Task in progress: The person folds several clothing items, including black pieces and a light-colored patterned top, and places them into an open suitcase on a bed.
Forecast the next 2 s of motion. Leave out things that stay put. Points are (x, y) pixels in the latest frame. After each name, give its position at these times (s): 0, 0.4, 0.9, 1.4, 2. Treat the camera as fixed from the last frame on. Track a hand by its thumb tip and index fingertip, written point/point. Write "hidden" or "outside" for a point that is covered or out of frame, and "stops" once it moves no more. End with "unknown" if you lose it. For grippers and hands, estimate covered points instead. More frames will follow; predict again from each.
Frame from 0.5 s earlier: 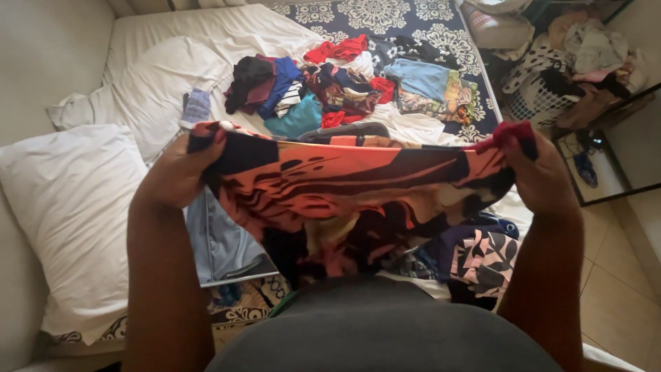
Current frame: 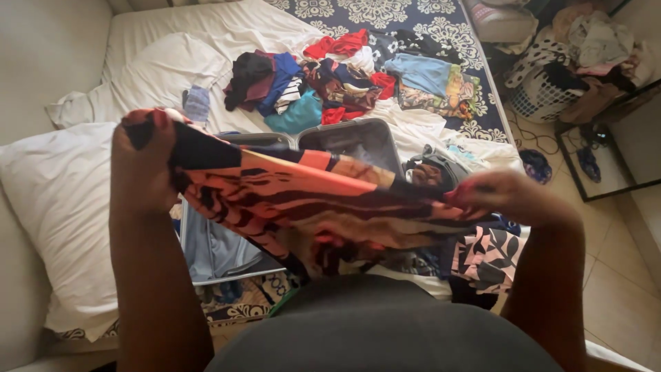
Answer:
orange and black patterned garment: (315, 207) (304, 208) (288, 201) (291, 202) (296, 194)
left hand: (168, 114)/(171, 119) (95, 120)/(147, 133) (48, 111)/(99, 126) (51, 105)/(103, 126) (46, 108)/(105, 127)
right hand: (463, 199)/(457, 203) (465, 224)/(446, 193) (456, 187)/(452, 180) (461, 206)/(456, 202) (474, 157)/(478, 148)

